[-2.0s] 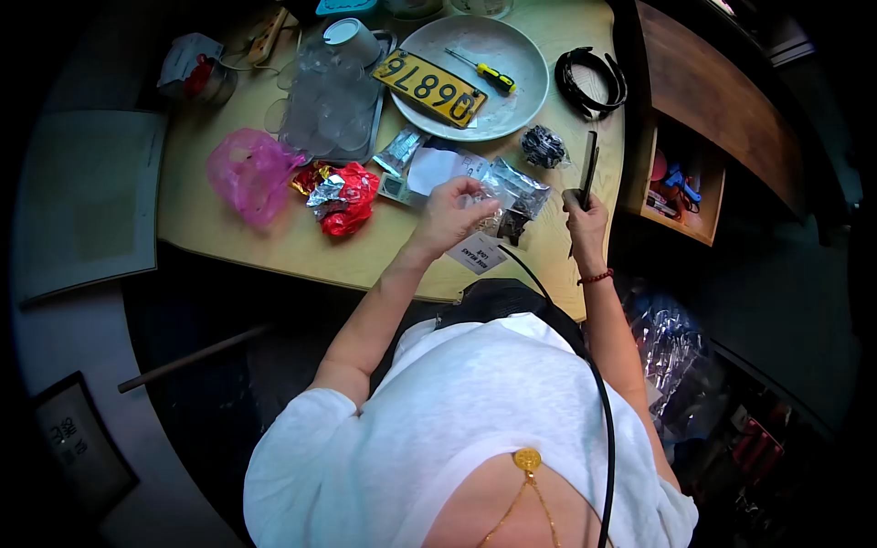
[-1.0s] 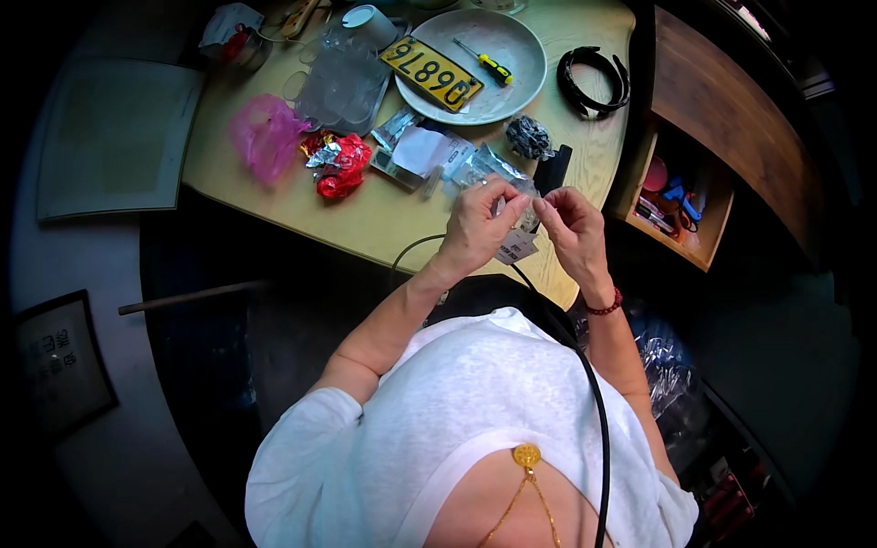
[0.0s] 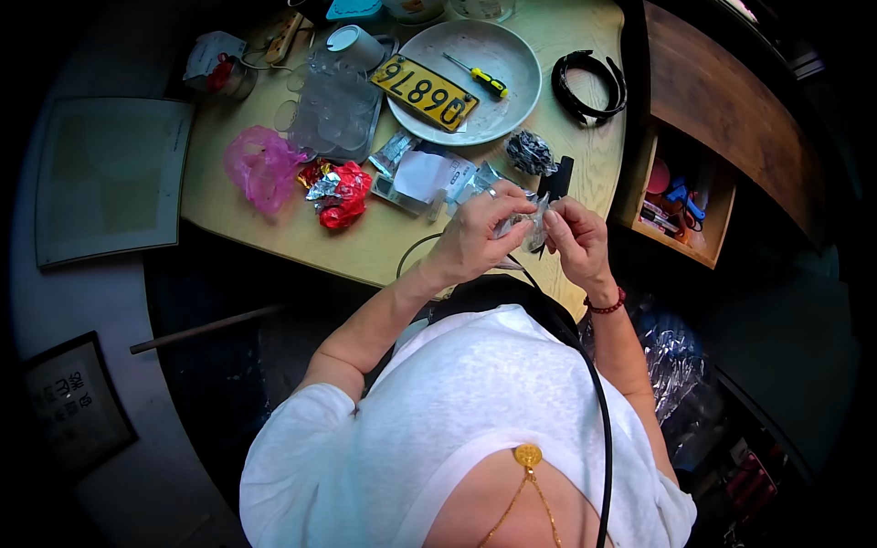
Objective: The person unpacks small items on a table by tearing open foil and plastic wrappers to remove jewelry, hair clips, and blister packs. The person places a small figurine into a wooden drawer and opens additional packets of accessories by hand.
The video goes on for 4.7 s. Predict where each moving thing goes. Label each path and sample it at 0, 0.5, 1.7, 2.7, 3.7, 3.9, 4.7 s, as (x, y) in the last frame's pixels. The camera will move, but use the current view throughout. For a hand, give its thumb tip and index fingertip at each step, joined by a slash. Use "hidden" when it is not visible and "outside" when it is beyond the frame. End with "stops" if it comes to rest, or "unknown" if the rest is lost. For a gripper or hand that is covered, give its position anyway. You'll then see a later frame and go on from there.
clear plastic wrapper: (533, 226) (545, 235) (552, 220) (546, 223) (547, 228) (545, 230) (539, 203)
gold metal hair clip: (533, 234) hidden (549, 223) (546, 235) (547, 238) (545, 240) hidden
white printed card: hidden hidden (512, 211) (493, 249) stops
left hand: (525, 221)/(524, 208) (540, 224)/(538, 217) (532, 198)/(532, 198) (533, 199)/(541, 199) (535, 210)/(542, 204) (536, 215)/(540, 204) (533, 196)/(532, 192)
right hand: (550, 214)/(548, 228) (560, 221)/(560, 239) (589, 208)/(583, 202) (565, 201)/(560, 194) (554, 218)/(553, 212) (550, 218)/(549, 211) (550, 191)/(552, 195)

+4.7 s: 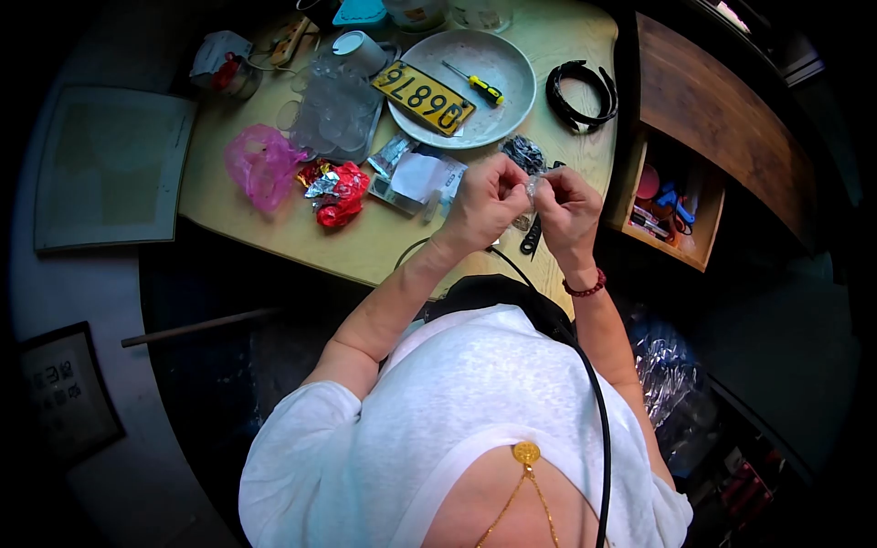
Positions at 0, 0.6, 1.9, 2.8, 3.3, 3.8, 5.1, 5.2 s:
clear plastic wrapper: (530, 195) (528, 189) (531, 204) (531, 180) (536, 192) (528, 187) (518, 214) (517, 217)
gold metal hair clip: hidden hidden hidden (542, 184) (537, 192) (546, 184) (517, 224) (514, 225)
left hand: (524, 187)/(524, 183) (522, 188)/(517, 175) (523, 187)/(527, 182) (491, 156)/(485, 139) (522, 200)/(523, 179) (488, 175)/(507, 183) (512, 193)/(513, 192) (515, 198)/(512, 194)
right hand: (541, 183)/(543, 187) (541, 188)/(546, 180) (540, 177)/(541, 192) (568, 171)/(547, 189) (559, 193)/(556, 180) (580, 180)/(576, 178) (536, 194)/(531, 183) (533, 200)/(531, 192)

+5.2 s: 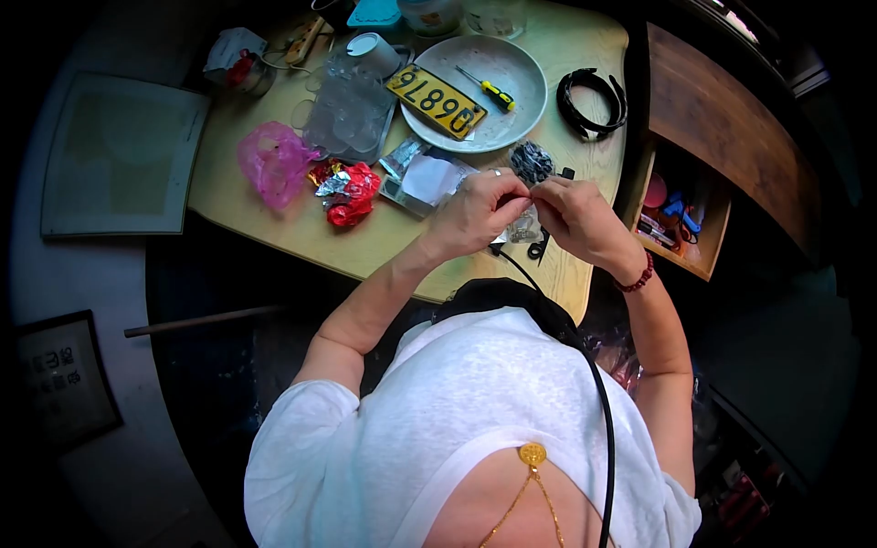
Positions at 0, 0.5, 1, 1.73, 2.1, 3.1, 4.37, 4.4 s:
clear plastic wrapper: (526, 221) (543, 220) (533, 200) (510, 186) (509, 189) (512, 208) (549, 254) (549, 254)
gold metal hair clip: (523, 229) (542, 225) (527, 209) (513, 185) (506, 186) (529, 204) (550, 205) (550, 205)
left hand: (525, 202)/(522, 198) (533, 211)/(538, 205) (523, 180)/(521, 184) (476, 158)/(487, 165) (496, 165)/(496, 170) (524, 227)/(521, 200) (545, 237)/(534, 182) (544, 238)/(534, 182)
right hand: (542, 204)/(540, 196) (551, 206)/(556, 217) (559, 175)/(562, 187) (547, 175)/(553, 190) (514, 189)/(517, 178) (547, 211)/(544, 180) (573, 214)/(544, 194) (573, 215)/(545, 194)

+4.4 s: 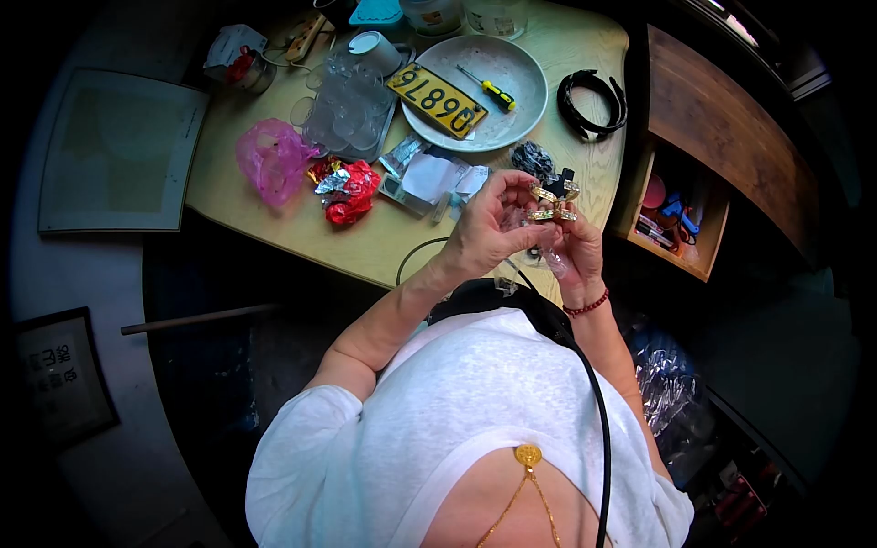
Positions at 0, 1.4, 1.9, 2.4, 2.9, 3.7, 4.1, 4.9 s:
clear plastic wrapper: (551, 252) (463, 266) (413, 212) (422, 208) (431, 191) (385, 190) hidden hidden
gold metal hair clip: (552, 203) (447, 247) (269, 170) (279, 111) (240, 123) hidden hidden hidden
crumpled red and foil wrappers: (345, 190) (345, 190) (345, 190) (345, 190) (345, 190) (350, 192) (307, 162) (262, 171)
left hand: (546, 235)/(536, 179) (463, 255)/(462, 223) (280, 163)/(278, 160) (282, 99)/(280, 102) (244, 120)/(249, 115) (343, 185)/(338, 169) (290, 145)/(304, 142) (291, 159)/(290, 156)
right hand: (575, 213)/(547, 192) (476, 233)/(476, 231) (413, 200)/(412, 201) (422, 191)/(424, 194) (433, 182)/(434, 185) (375, 187)/(386, 184) (298, 184)/(313, 140) (250, 160)/(253, 162)

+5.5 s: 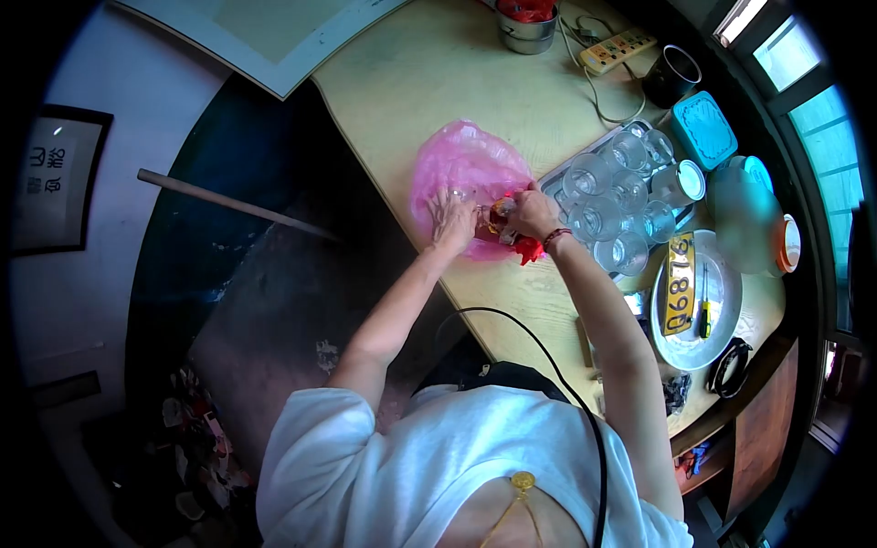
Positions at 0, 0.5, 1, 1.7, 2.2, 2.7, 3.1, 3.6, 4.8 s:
gold metal hair clip: hidden hidden (494, 228) (542, 261) stops
crumpled red and foil wrappers: (508, 226) (492, 166) (479, 146) (494, 153) stops
pink plastic bag: (467, 181) (465, 173) (473, 155) stops
white paper slip: hidden hidden hidden (642, 364) (629, 359) (624, 366) (595, 367) (611, 312) (607, 315)
gold figurine: hidden hidden hidden hidden hidden hidden (624, 367) (616, 357) (651, 496)
white remote control: (598, 338) (598, 338) (598, 338) (598, 338) (598, 338) (572, 323) stops
left hand: (472, 220)/(474, 210) (487, 233)/(485, 226) (482, 229)/(485, 225) (540, 253)/(547, 248) (540, 267)/(540, 252) (573, 289)/(578, 278) (599, 377)/(609, 365) (606, 318)/(610, 294) (646, 502)/(654, 496)
right hand: (506, 212)/(513, 204) (504, 171)/(518, 146) (483, 166)/(499, 123) (629, 347)/(639, 342) (603, 355)/(615, 341) (597, 345)/(626, 333) (600, 387)/(607, 386) (613, 367)/(623, 360) (658, 499)/(666, 486)

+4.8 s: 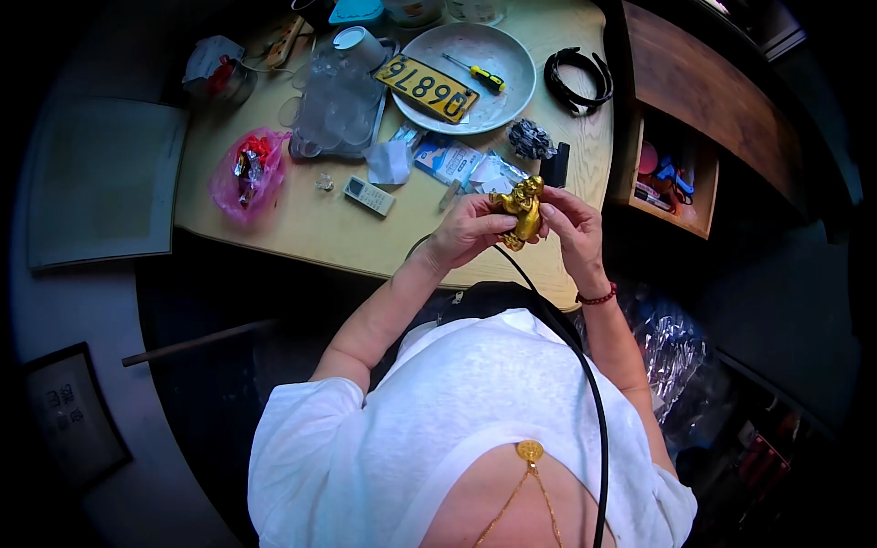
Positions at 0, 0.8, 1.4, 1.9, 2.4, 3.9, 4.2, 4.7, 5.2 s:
gold figurine: (519, 212) (551, 213) (668, 180) (697, 170) (689, 180) hidden hidden hidden hidden
clear packet of black accessories: (530, 138) (530, 138) (530, 138) (530, 138) (530, 138) (530, 138) (530, 138) (541, 139) (551, 149)
left hand: (510, 222)/(531, 210) (538, 213)/(542, 213) (546, 204)/(547, 205) (573, 210)/(574, 211) (585, 203)/(584, 205) (524, 212)/(519, 211) (510, 198)/(498, 184) (541, 152)/(538, 137) (540, 158)/(547, 155)
right hand: (545, 209)/(538, 189) (562, 219)/(557, 211) (668, 187)/(671, 179) (695, 176)/(699, 172) (684, 185)/(691, 185) (665, 183)/(676, 153) (667, 167)/(678, 148) (547, 171)/(560, 143) (566, 161)/(565, 134)

